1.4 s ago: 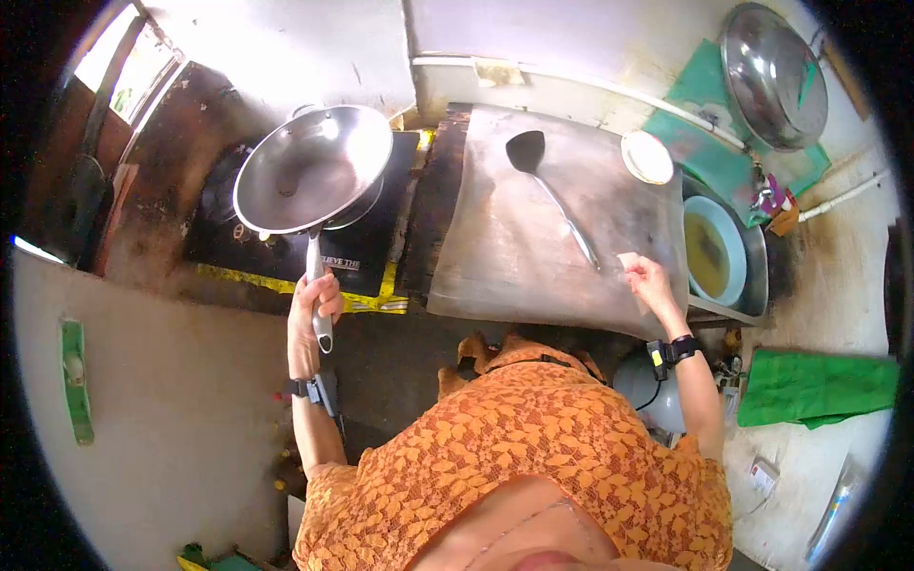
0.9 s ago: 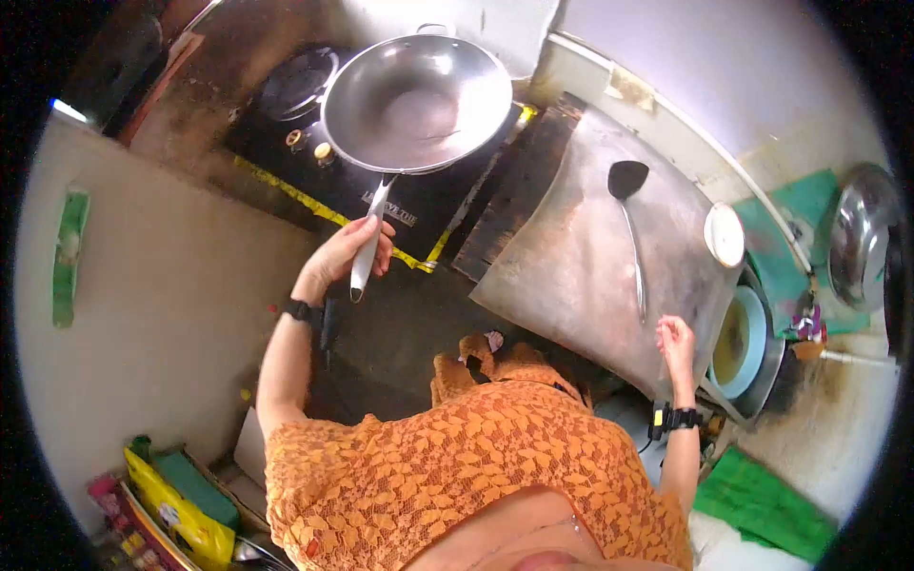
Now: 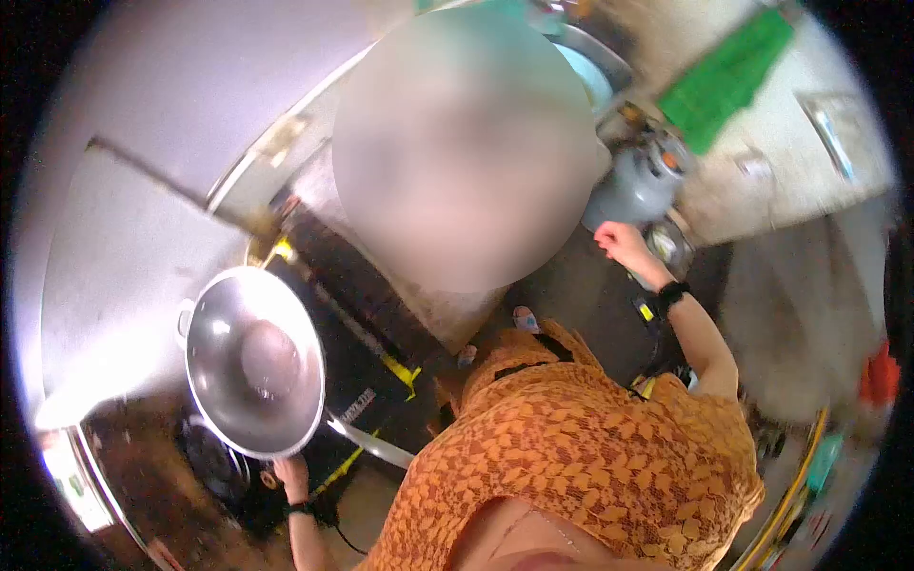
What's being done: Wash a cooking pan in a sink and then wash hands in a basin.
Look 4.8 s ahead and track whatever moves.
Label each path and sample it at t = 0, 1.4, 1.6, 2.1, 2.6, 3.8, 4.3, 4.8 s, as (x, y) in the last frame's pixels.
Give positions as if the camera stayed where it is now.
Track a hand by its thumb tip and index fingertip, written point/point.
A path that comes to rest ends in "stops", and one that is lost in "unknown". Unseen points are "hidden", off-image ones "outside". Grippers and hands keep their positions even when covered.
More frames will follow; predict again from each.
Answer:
orange gas cylinder valve knob: (670, 161) (670, 161) (667, 155) (664, 169) (662, 180) hidden hidden hidden
left hand: (293, 452)/(285, 439) (562, 317)/(550, 319) (558, 309)/(554, 311) (578, 158)/(574, 161) (585, 76)/(584, 83) (538, 25)/(527, 28) (528, 21)/(530, 21) (544, 46)/(537, 51)
right hand: (603, 239)/(601, 240) (676, 169)/(676, 170) (680, 152)/(677, 143) (670, 163)/(665, 151) (658, 165)/(664, 170) (543, 12)/(528, 19) (533, 27)/(519, 26) (535, 62)/(532, 60)

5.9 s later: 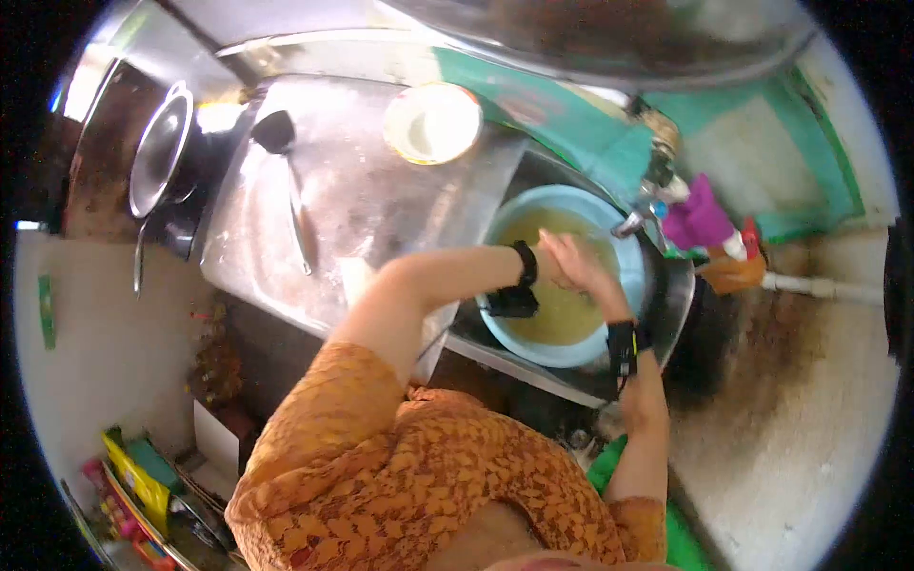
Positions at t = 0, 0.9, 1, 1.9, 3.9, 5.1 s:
gray scouring cloth: (588, 274) (588, 274) (588, 274) (588, 274) (570, 204) (634, 273)
left hand: (600, 277)/(597, 272) (608, 262)/(606, 252) (603, 239)/(593, 230) (528, 294)/(529, 295) (490, 292)/(493, 296) (494, 292)/(497, 296)
right hand: (540, 246)/(539, 247) (628, 230)/(602, 204) (625, 241)/(608, 212) (665, 223)/(632, 244) (564, 203)/(565, 209) (628, 283)/(631, 278)

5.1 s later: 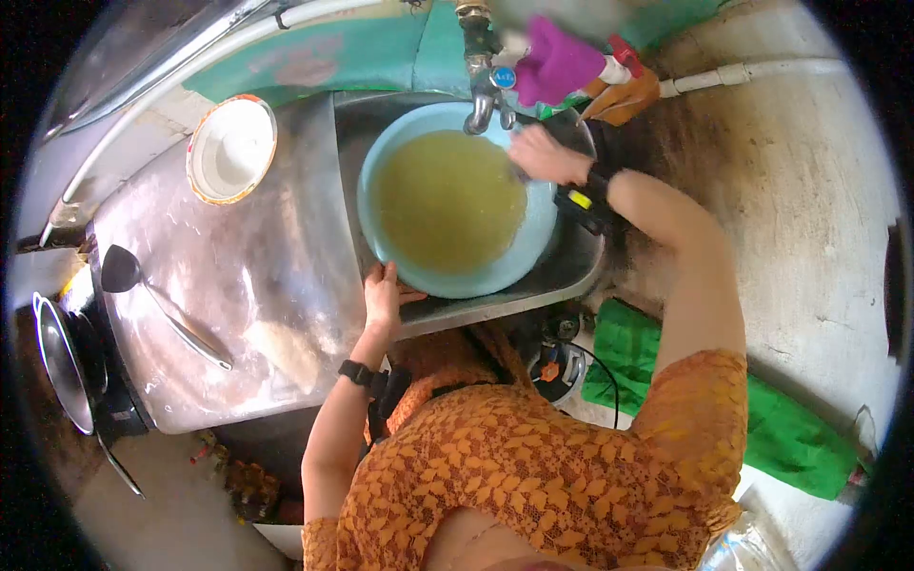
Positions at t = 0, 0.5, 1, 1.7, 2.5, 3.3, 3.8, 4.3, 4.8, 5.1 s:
gray scouring cloth: (518, 151) (482, 142) (460, 268) (471, 170) (471, 180) (499, 168) (538, 196) (530, 174) (400, 195) (231, 162)
right hand: (518, 165)/(518, 159) (500, 157)/(494, 154) (461, 265)/(466, 261) (478, 174)/(483, 173) (475, 189)/(479, 185) (498, 166)/(506, 171) (535, 193)/(545, 190) (544, 179)/(548, 173) (379, 204)/(385, 184) (247, 175)/(249, 146)

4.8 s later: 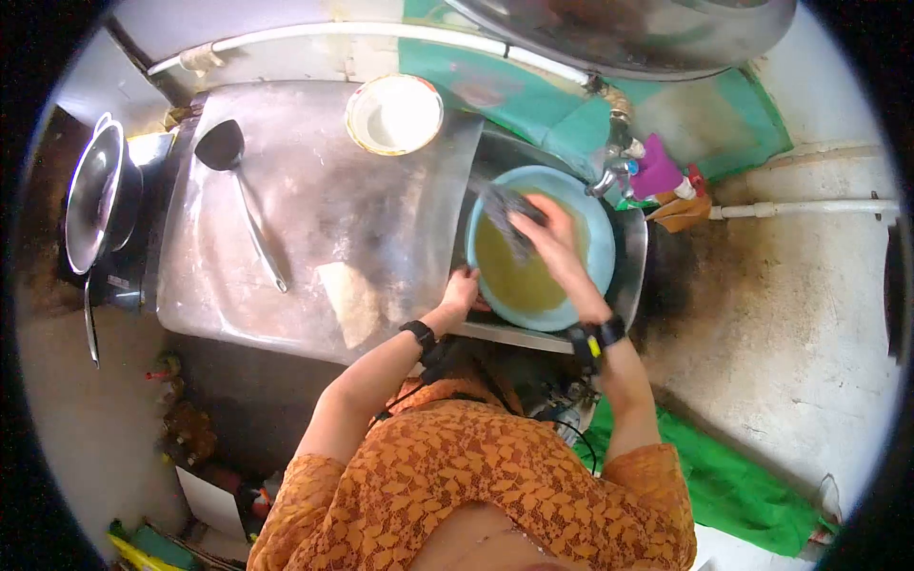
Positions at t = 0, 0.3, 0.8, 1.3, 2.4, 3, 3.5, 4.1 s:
light blue plastic basin: (540, 248) (540, 248) (541, 248) (544, 248) (548, 285) (526, 476) outside outside
gray scouring cloth: (511, 218) (394, 123) (394, 123) (394, 123) (394, 123) (394, 123) hidden hidden
left hand: (478, 266)/(478, 271) (480, 268)/(481, 272) (479, 268)/(480, 271) (481, 267)/(481, 273) (470, 293)/(470, 275) (483, 452)/(497, 435) outside outside
right hand: (513, 213)/(518, 202) (433, 138)/(441, 120) (542, 262)/(544, 266) (612, 249)/(620, 247) (610, 319)/(613, 312) (529, 516)/(533, 514) outside outside

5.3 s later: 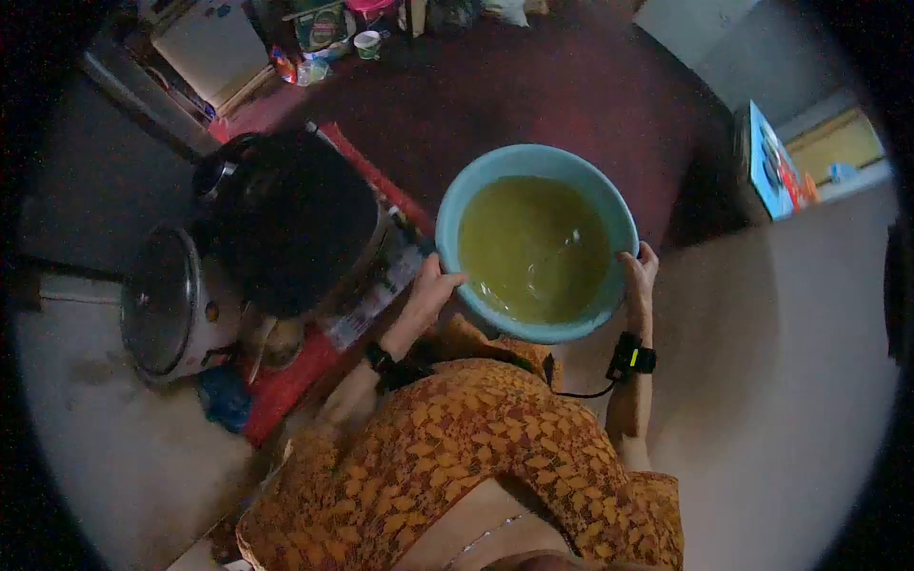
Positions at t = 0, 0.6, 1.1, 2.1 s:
light blue plastic basin: (537, 243) (464, 63) (334, 15) (192, 29)
left hand: (462, 276)/(452, 261) (433, 87)/(425, 87) (323, 23)/(314, 29) (200, 32)/(193, 39)
right hand: (619, 254)/(625, 247) (517, 46)/(516, 45) outside (213, 13)/(211, 14)

